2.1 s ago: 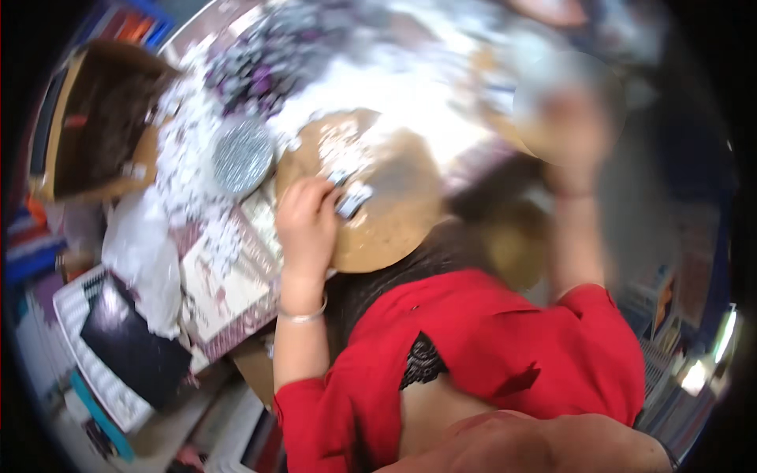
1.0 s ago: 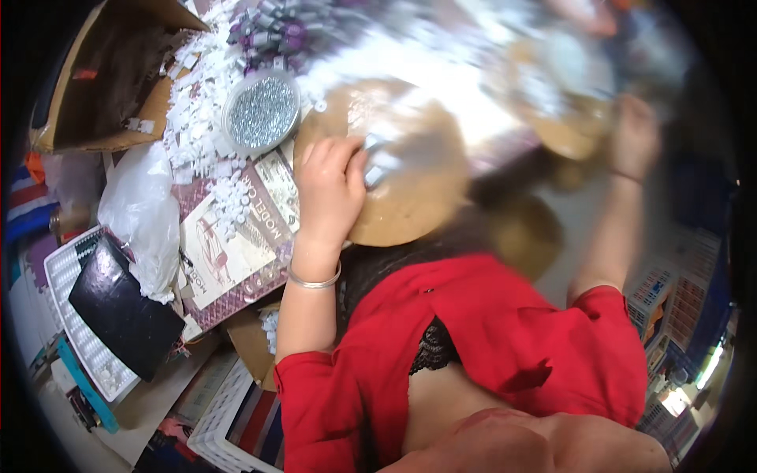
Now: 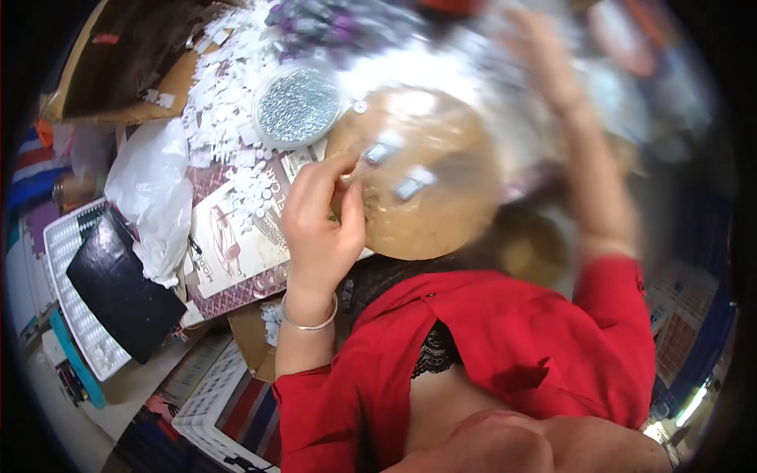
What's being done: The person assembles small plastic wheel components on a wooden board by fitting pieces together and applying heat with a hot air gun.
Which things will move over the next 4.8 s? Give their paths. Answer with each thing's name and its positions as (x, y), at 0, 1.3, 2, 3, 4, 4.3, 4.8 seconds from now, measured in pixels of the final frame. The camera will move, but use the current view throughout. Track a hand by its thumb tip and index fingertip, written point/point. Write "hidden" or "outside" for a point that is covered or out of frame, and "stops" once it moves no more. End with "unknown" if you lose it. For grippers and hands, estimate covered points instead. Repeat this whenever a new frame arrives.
small white gearbox with motor: (380, 150) (390, 138) (414, 167) (384, 138) hidden hidden hidden
small white gearbox with motor: (412, 186) (412, 186) (412, 186) (412, 186) (407, 167) (419, 183) (399, 163)
left hand: (356, 189)/(352, 158) (379, 157)/(375, 143) (394, 165)/(387, 151) (378, 149)/(372, 131) (392, 179)/(384, 161) (403, 189)/(401, 177) (394, 176)/(388, 152)
right hand: (504, 31)/(501, 17) (406, 122)/(404, 110) (434, 173)/(427, 147) (393, 132)/(411, 121) (408, 185)/(403, 152) (416, 176)/(413, 165) (403, 184)/(404, 141)

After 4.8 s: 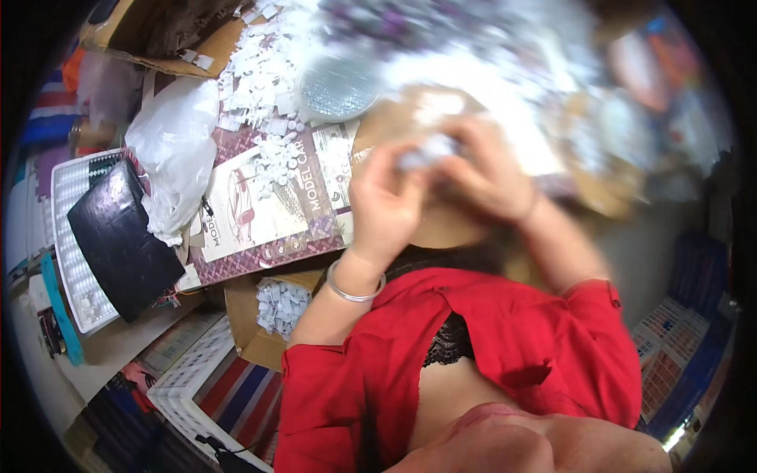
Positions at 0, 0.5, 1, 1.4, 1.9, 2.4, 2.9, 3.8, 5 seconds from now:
small white gearbox with motor: (427, 151) (437, 188) (442, 177) (445, 174) (456, 183) (454, 179) (449, 171) (446, 168) (425, 178)
left hand: (421, 162)/(418, 140) (412, 176)/(441, 179) (413, 173)/(444, 171) (433, 183)/(427, 161) (435, 189)/(442, 173) (440, 184)/(440, 166) (421, 170)/(434, 164) (437, 182)/(434, 160) (322, 82)/(319, 79)
right hand: (430, 169)/(435, 131) (442, 210)/(427, 170) (448, 195)/(439, 153) (455, 184)/(450, 154) (460, 182)/(452, 170) (453, 188)/(448, 155) (447, 189)/(441, 141) (451, 94)/(451, 89) (445, 182)/(446, 176)

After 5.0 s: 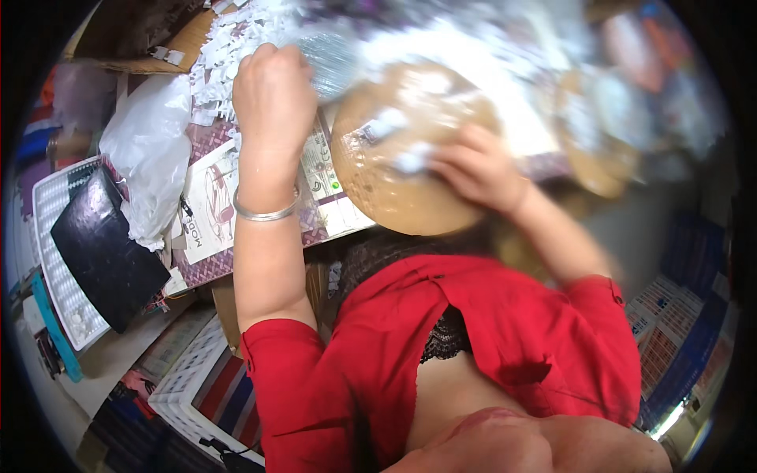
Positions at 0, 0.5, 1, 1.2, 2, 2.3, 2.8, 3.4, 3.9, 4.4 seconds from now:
orange-red power tool: hidden hidden hidden (493, 11) (559, 60) (575, 99) (571, 122) outside outside outside
small white gearbox with motor: (383, 124) (394, 116) (395, 109) hidden hidden hidden hidden hidden hidden hidden
small white gearbox with motor: (413, 158) (418, 156) (418, 156) (418, 156) (410, 143) (407, 141) (408, 140) (408, 151) (354, 187) hidden
left hand: (299, 62)/(295, 59) (383, 125)/(382, 121) (390, 120)/(388, 116) (397, 119)/(396, 112) (415, 159)/(399, 128) (414, 158)/(397, 124) (415, 157)/(402, 117) (413, 168)/(398, 132) (369, 201)/(335, 172) (219, 181)/(222, 157)
right hand: (435, 162)/(436, 156) (454, 115)/(455, 109) unknown

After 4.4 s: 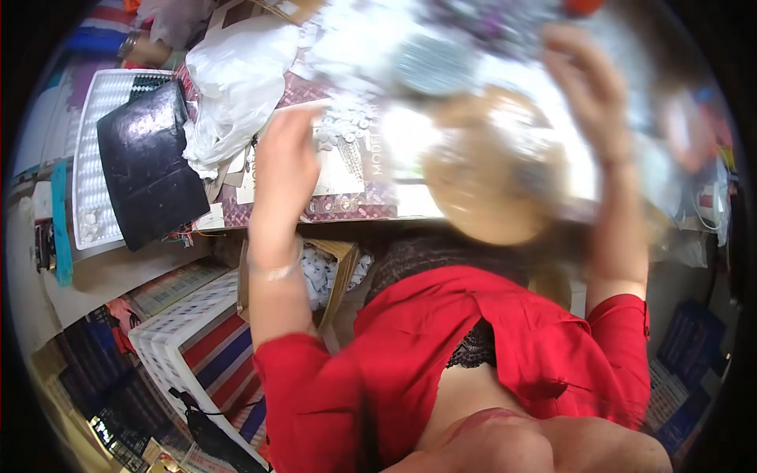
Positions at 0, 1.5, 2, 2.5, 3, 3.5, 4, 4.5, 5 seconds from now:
left hand: (305, 133)/(316, 112) (456, 152)/(456, 127) (486, 143)/(479, 125) (478, 148)/(480, 129) (484, 184)/(487, 176) (483, 182)/(489, 165) (480, 181)/(483, 159) (481, 150)/(481, 131) (483, 149)/(483, 133)
right hand: (548, 61)/(551, 41) (492, 120)/(493, 113) (510, 130)/(512, 128) (515, 139)/(525, 142) (563, 157)/(566, 152) (512, 170)/(511, 182) (537, 170)/(547, 173) (561, 118)/(564, 117) (500, 135)/(503, 136)

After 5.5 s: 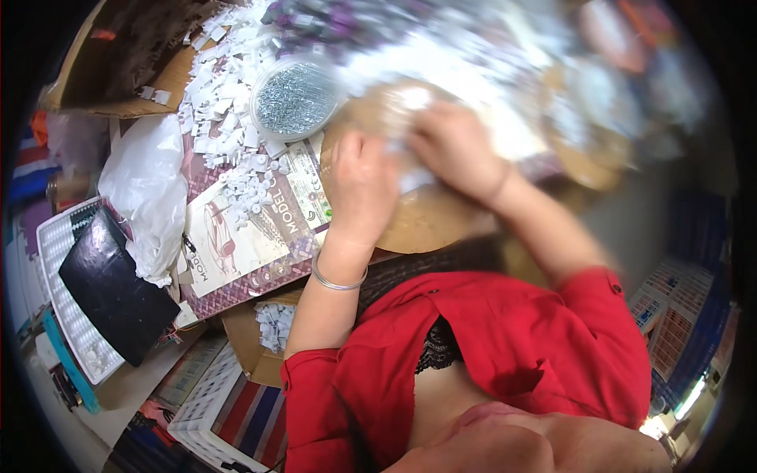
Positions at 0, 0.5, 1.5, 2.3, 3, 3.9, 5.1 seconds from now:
left hand: (393, 154)/(386, 140) (395, 154)/(387, 140) (367, 179)/(363, 168) (367, 173)/(374, 155) (399, 174)/(396, 150) (393, 160)/(385, 142) (389, 157)/(374, 120)
right hand: (409, 137)/(418, 133) (412, 126)/(421, 127) (419, 172)/(408, 164) (412, 132)/(409, 122) (414, 166)/(407, 155) (410, 138)/(407, 129) (402, 135)/(398, 119)

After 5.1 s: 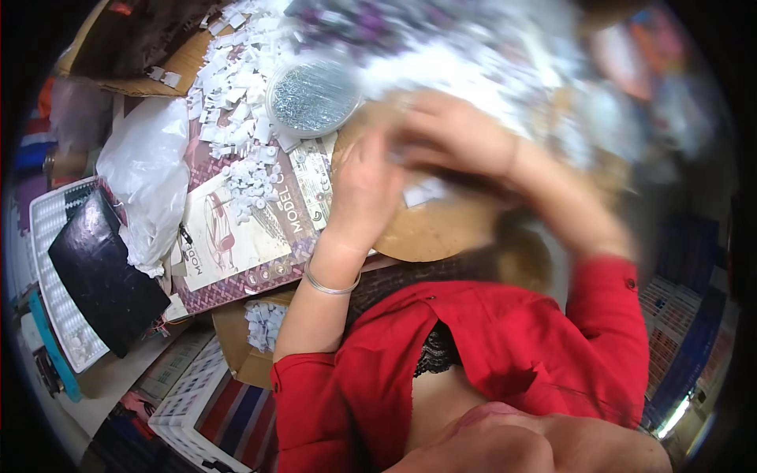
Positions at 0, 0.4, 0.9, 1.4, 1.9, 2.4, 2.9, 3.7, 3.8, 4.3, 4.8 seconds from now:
thin blue brush: hidden hidden hidden hidden (645, 169) (559, 147) (506, 148) (503, 161) (531, 161) hidden hidden
white plastic gearbox housing: (396, 154) (398, 153) (401, 153) (404, 152) (404, 152) (415, 153) stops
white plastic gearbox housing: (425, 190) (425, 190) (422, 189) (420, 189) (421, 186) (422, 189) (425, 188) (437, 178) (439, 175) (435, 181) (423, 185)
left hand: (400, 163)/(390, 124) (405, 163)/(407, 146) (395, 165)/(400, 158) (393, 212)/(414, 198) (402, 202)/(409, 186) (400, 166)/(397, 157) (408, 197)/(409, 185) (414, 190)/(417, 184) (416, 190)/(418, 185) (422, 194)/(420, 179) (394, 174)/(397, 155)
right hand: (416, 143)/(414, 126) (405, 31)/(407, 22) (426, 188)/(433, 181) (532, 162)/(544, 153) (649, 167)/(650, 164) (579, 144)/(578, 135) (517, 141)/(518, 129) (533, 155)/(535, 145) (564, 159)/(566, 151) (608, 148)/(619, 147) (512, 64)/(515, 64)

